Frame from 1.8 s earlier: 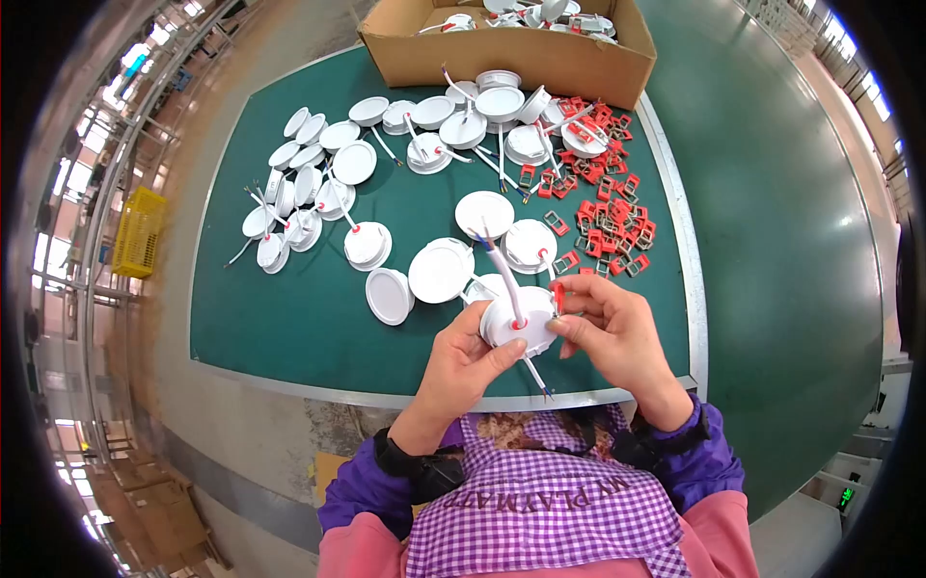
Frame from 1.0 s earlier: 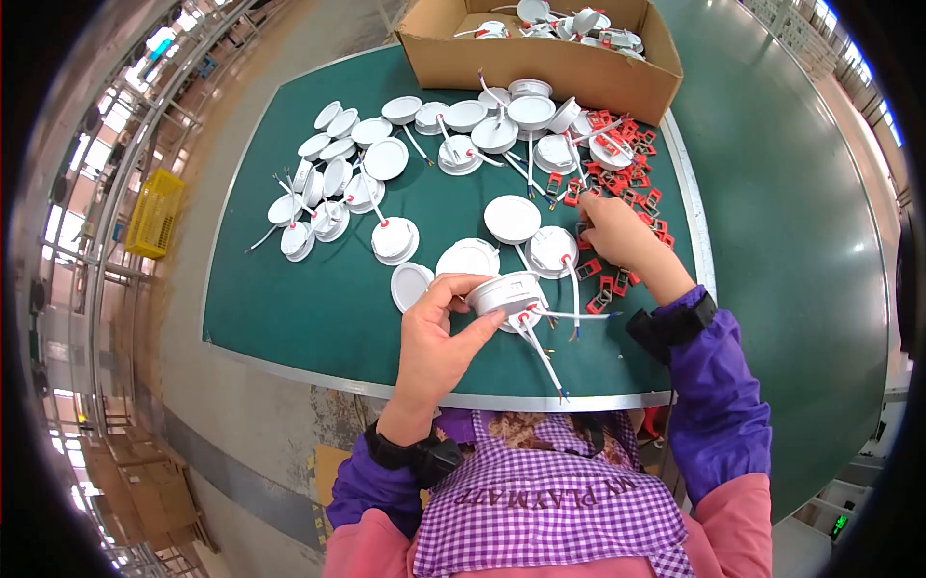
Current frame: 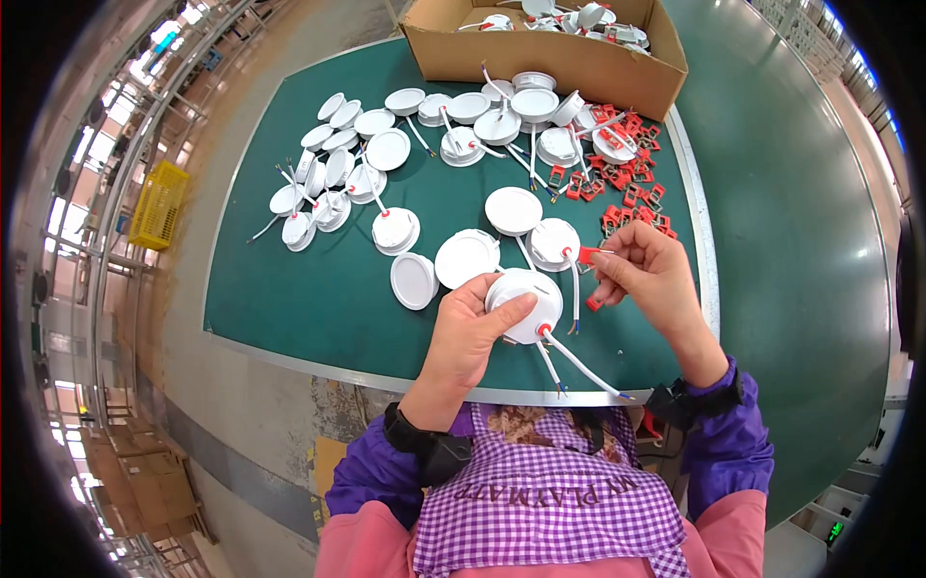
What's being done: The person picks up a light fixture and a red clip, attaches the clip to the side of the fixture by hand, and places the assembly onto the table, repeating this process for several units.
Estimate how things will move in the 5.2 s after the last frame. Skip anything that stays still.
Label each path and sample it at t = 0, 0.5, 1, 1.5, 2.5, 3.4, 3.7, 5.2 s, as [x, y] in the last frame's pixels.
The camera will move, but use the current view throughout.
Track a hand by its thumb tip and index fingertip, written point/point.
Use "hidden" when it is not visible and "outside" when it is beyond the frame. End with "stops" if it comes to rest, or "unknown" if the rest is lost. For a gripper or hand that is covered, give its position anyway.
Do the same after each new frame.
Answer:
red spring clip: [590, 256] [552, 281] [565, 277] [564, 279] [570, 285] hidden hidden hidden
left hand: [528, 295]/[525, 279] [539, 297]/[530, 277] [555, 315]/[546, 286] [555, 300]/[544, 273] [556, 328]/[551, 294] unknown
right hand: [598, 256]/[602, 259] [565, 308]/[565, 292] [583, 302]/[580, 292] [579, 311]/[577, 291] [577, 311]/[570, 274] unknown

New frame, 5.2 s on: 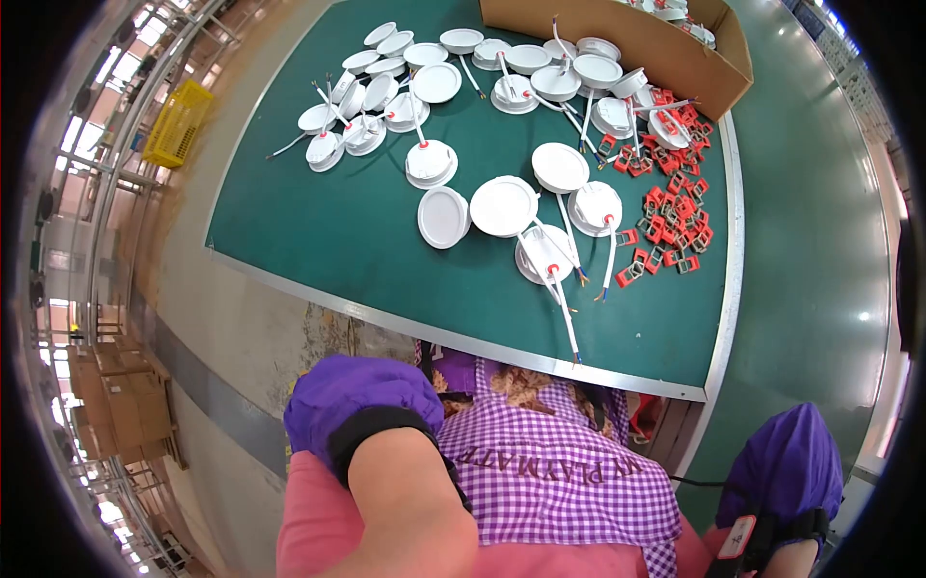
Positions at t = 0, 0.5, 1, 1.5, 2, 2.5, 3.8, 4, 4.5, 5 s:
white round light fixture: [503, 205] [503, 205] [503, 205] [503, 205] [503, 205] [487, 182] [605, 273] [593, 305] [581, 296] [537, 264]
red spring clip: hidden hidden hidden hidden hidden [655, 253] [641, 271] [633, 298] [623, 294] [585, 267]

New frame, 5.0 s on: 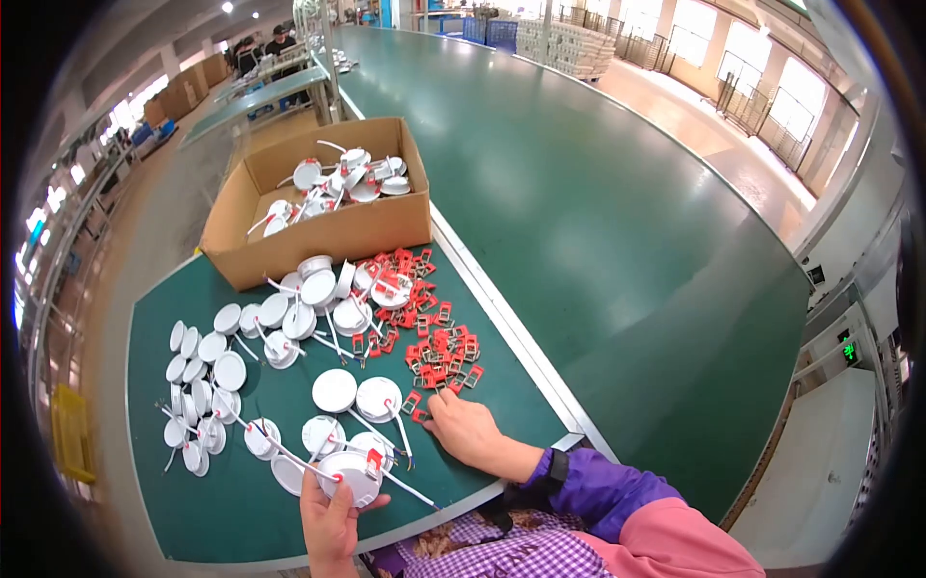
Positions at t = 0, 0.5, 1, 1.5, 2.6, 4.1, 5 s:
white round light fixture: [349, 477] [349, 474] [355, 468] [334, 448] [370, 451] hidden hidden
white round light fixture: [288, 473] [288, 473] [288, 473] [288, 473] [288, 473] [288, 473] [310, 470]
red spring clip: [421, 416] [440, 403] [463, 346] [445, 337] [379, 430] hidden hidden
left hand: [350, 486]/[333, 454] [352, 481]/[333, 451] [353, 477]/[342, 448] [349, 458]/[335, 437] [384, 462]/[368, 444] [315, 488]/[285, 450] [303, 469]/[302, 446]
right hand: [425, 424]/[438, 413] [441, 398]/[445, 393] [471, 350]/[471, 349] [454, 347]/[448, 339] [402, 448]/[388, 439] [394, 337]/[390, 334] [424, 411]/[424, 405]

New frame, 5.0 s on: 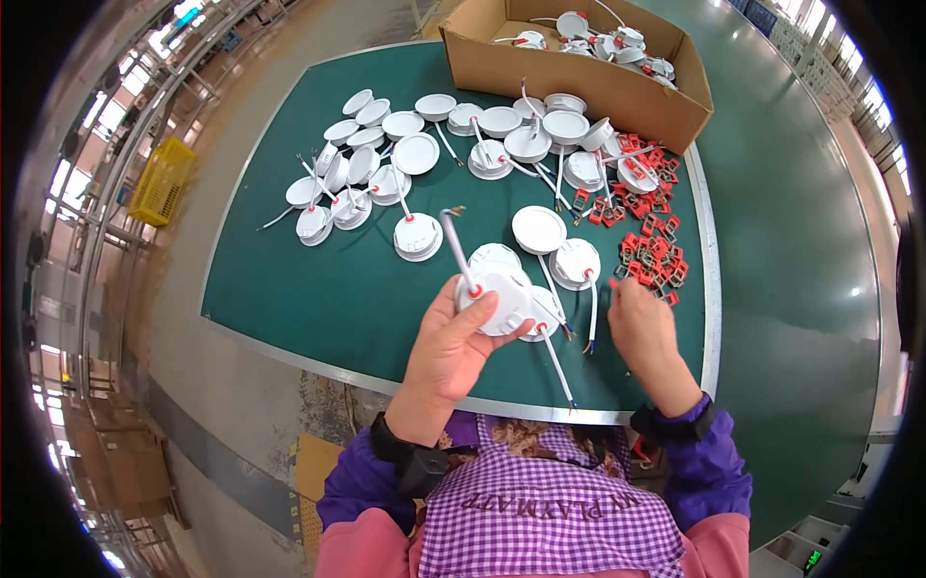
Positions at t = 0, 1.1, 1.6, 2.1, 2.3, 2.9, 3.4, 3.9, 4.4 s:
white round light fixture: [495, 299] [555, 302] [555, 346] [538, 334] [522, 322] [566, 322] [569, 317] [573, 316] [583, 331]
red spring clip: [613, 285] [590, 286] [596, 333] hidden hidden hidden hidden hidden hidden
red spring clip: hidden hidden hidden hidden [629, 245] [616, 281] [599, 301] [601, 303] [617, 310]
left hand: [488, 293]/[493, 267] [569, 317]/[561, 286] [560, 367]/[564, 331] [551, 359]/[549, 322] [520, 339]/[522, 301] [580, 336]/[576, 301] [590, 333]/[585, 302] [588, 336]/[585, 308] [597, 353]/[595, 325]
right hand: [617, 304]/[620, 298] [597, 319]/[596, 302] [592, 362]/[605, 318] [629, 290]/[628, 275] [629, 276]/[627, 270] [631, 282]/[631, 275] [612, 327]/[614, 310] [610, 329]/[612, 315] [619, 338]/[633, 291]

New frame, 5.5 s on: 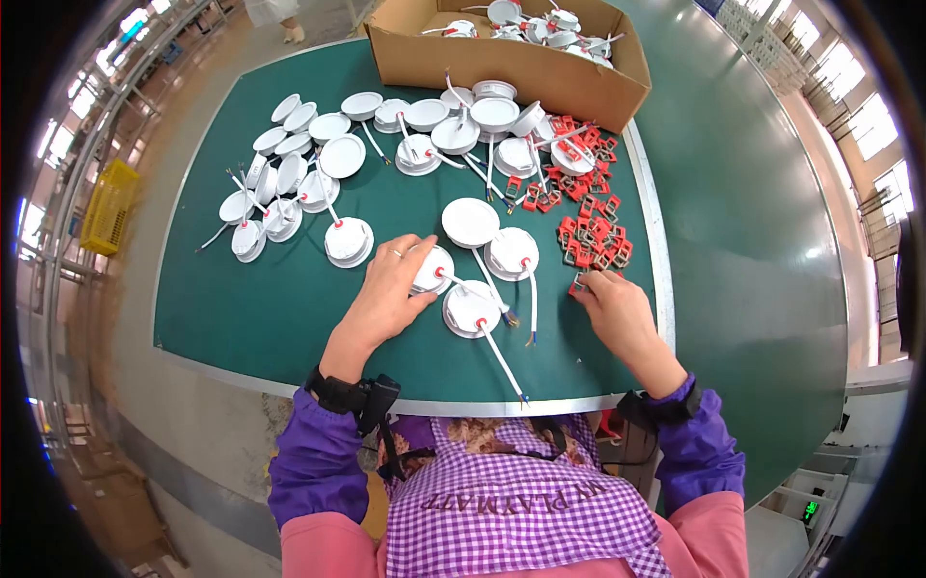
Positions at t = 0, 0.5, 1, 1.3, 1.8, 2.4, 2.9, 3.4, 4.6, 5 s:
white round light fixture: [430, 270] [376, 282] [467, 297] [485, 295] [481, 294] [479, 300] [485, 338] [467, 315] [525, 318] [528, 317]
red spring clip: [577, 285] [571, 289] [566, 283] [529, 283] [525, 289] [518, 285] [537, 320] hidden [492, 341] hidden
red spring clip: hidden hidden hidden [617, 282] [617, 282] [617, 282] [617, 282] [619, 283] [557, 306] [559, 307]
left hand: [427, 300]/[429, 240] [401, 296]/[365, 258] [464, 291]/[464, 273] [494, 297]/[487, 275] [498, 305]/[485, 275] [493, 314]/[483, 285] [498, 355]/[492, 320] [465, 332]/[458, 299] [541, 336]/[535, 309] [540, 340]/[532, 310]
right hand: [581, 294]/[585, 288] [585, 298]/[580, 292] [575, 277]/[573, 270] [538, 300]/[536, 285] [526, 307]/[531, 293] [517, 312]/[524, 304] [524, 349]/[534, 304] [620, 291]/[623, 288] [575, 331]/[571, 318] [567, 335]/[565, 321]

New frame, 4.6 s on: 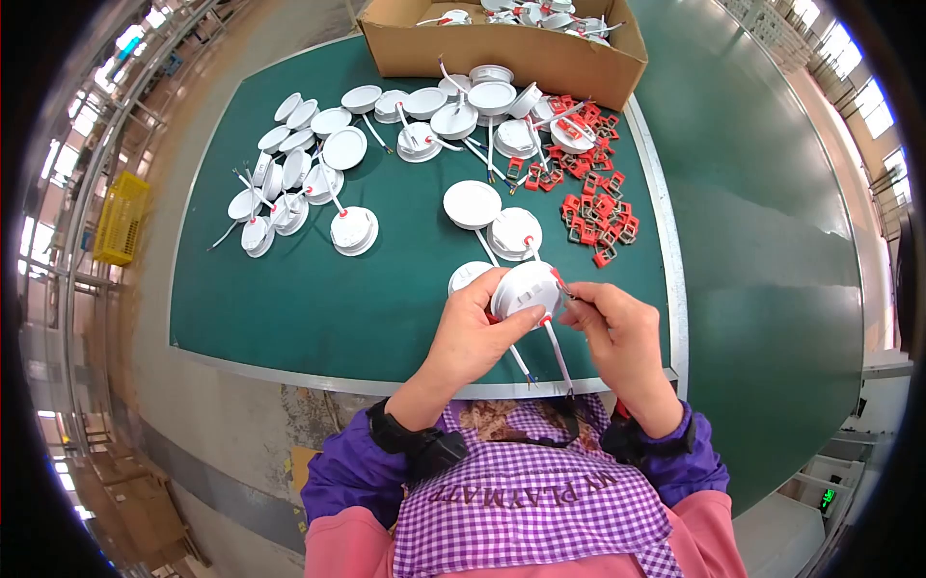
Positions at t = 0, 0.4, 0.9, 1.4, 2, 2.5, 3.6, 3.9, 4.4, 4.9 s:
white round light fixture: [527, 295] [529, 294] [535, 301] [542, 304] [490, 7] hidden hidden hidden hidden hidden
white round light fixture: [470, 280] [470, 280] [470, 280] [470, 280] [470, 280] [478, 292] [519, 311] [527, 302] [533, 301] [523, 325]
red spring clip: [558, 280] [560, 282] [575, 282] [578, 281] hidden hidden hidden hidden hidden hidden
red spring clip: [603, 256] [603, 256] [603, 256] [603, 256] [603, 256] [605, 254] [601, 261] [573, 272] [562, 282] [558, 302]
left hand: [544, 312]/[536, 285] [542, 316]/[534, 286] [543, 327]/[542, 293] [553, 325]/[556, 299] [462, 38]/[466, 26] [464, 311]/[474, 246] [533, 326]/[519, 289] [548, 314]/[538, 287] [552, 314]/[542, 286] [537, 344]/[532, 308]
right hand: [578, 306]/[573, 293] [570, 310]/[567, 296] [577, 311]/[583, 266] [579, 302]/[574, 272] [635, 244]/[631, 228] [601, 258]/[617, 247] [614, 267]/[606, 260] [594, 285]/[598, 273] [576, 313]/[574, 296] [560, 328]/[570, 291]

